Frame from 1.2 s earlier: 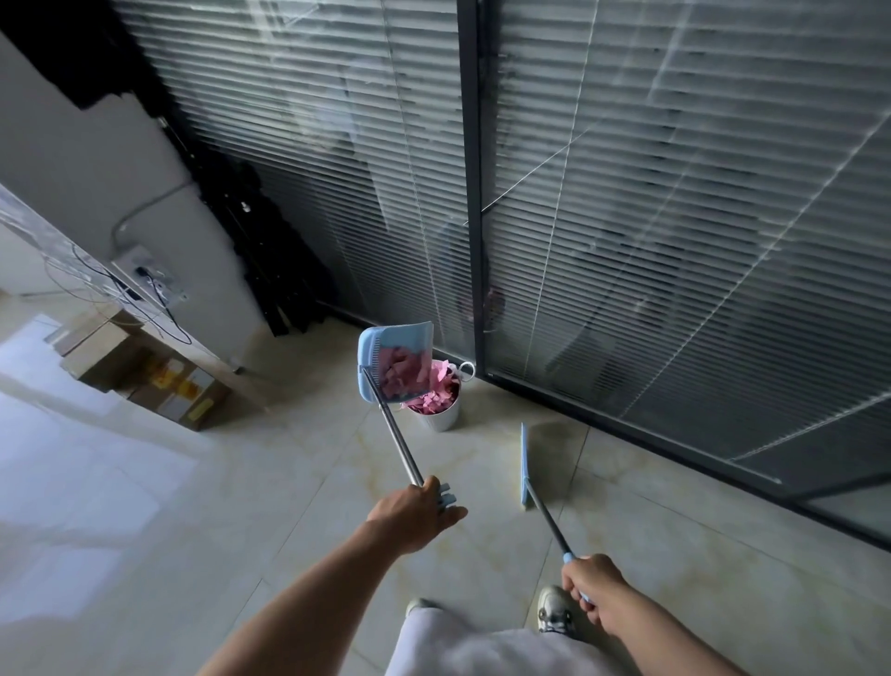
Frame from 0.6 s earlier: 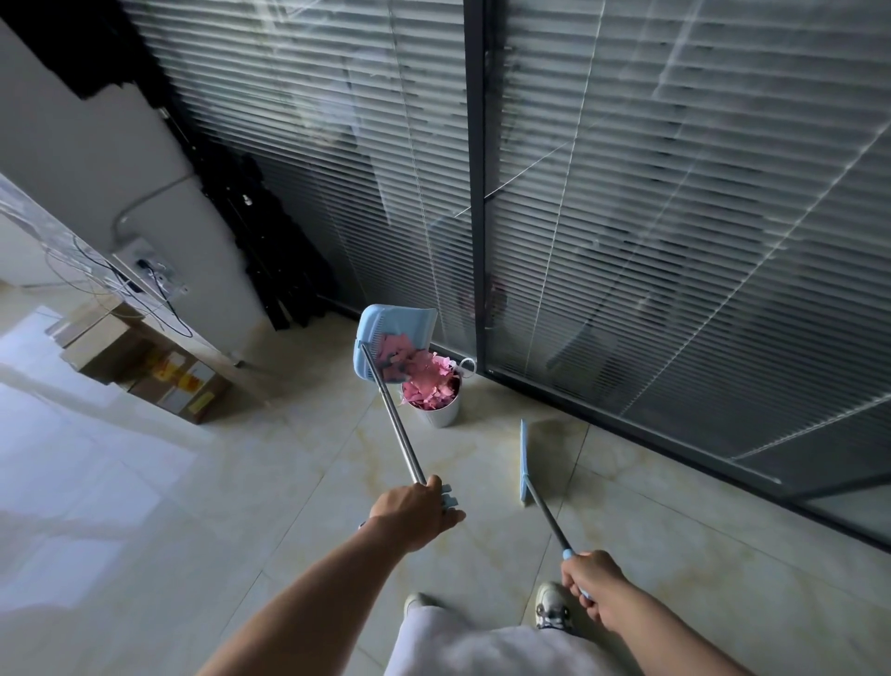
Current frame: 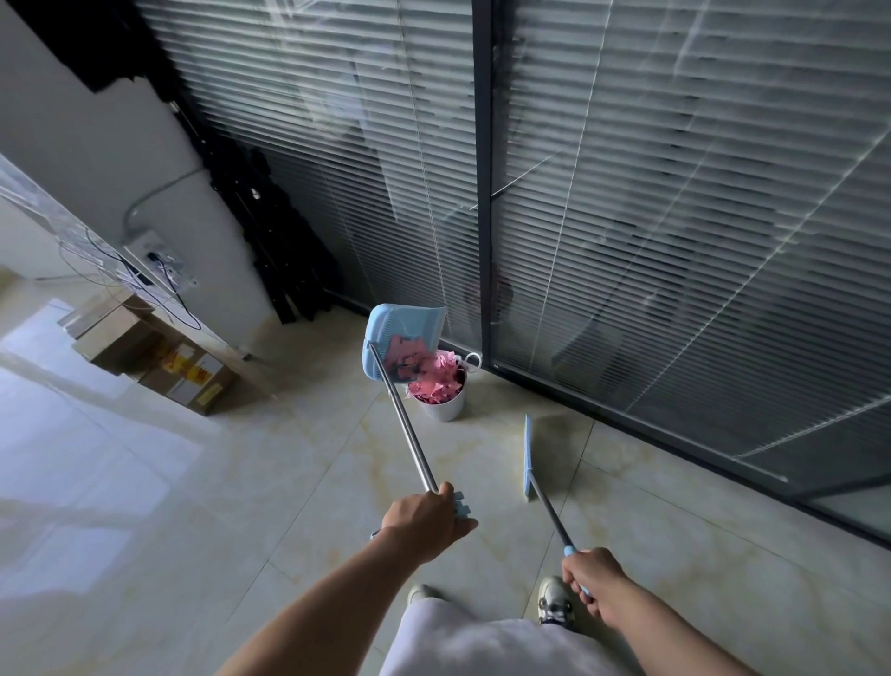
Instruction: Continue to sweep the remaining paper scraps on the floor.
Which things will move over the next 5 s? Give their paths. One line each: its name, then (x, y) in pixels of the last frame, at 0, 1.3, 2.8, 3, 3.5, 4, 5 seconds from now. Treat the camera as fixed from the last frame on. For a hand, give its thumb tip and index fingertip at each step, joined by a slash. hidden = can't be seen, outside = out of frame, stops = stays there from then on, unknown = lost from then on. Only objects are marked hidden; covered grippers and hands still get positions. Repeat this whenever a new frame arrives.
blue long-handled dustpan: (395, 354) (411, 324) (359, 412) (360, 460) (439, 525) (523, 515) (657, 471)
blue broom with metal handle: (543, 499) (549, 509) (545, 520) (540, 491) (554, 383) (555, 399) (709, 372)
pile of pink paper scraps: (414, 360) (437, 377) stops
left hand: (473, 519)/(442, 495) (474, 529)/(454, 501) (396, 423)/(393, 446) (370, 452)/(365, 470) (447, 486)/(444, 489) (556, 476)/(532, 442) (671, 435)/(667, 427)
right hand: (574, 584)/(571, 578) (585, 594)/(575, 594) (580, 557)/(574, 548) (579, 487)/(560, 489) (568, 320)/(579, 332) (548, 369)/(570, 401) (689, 368)/(691, 394)

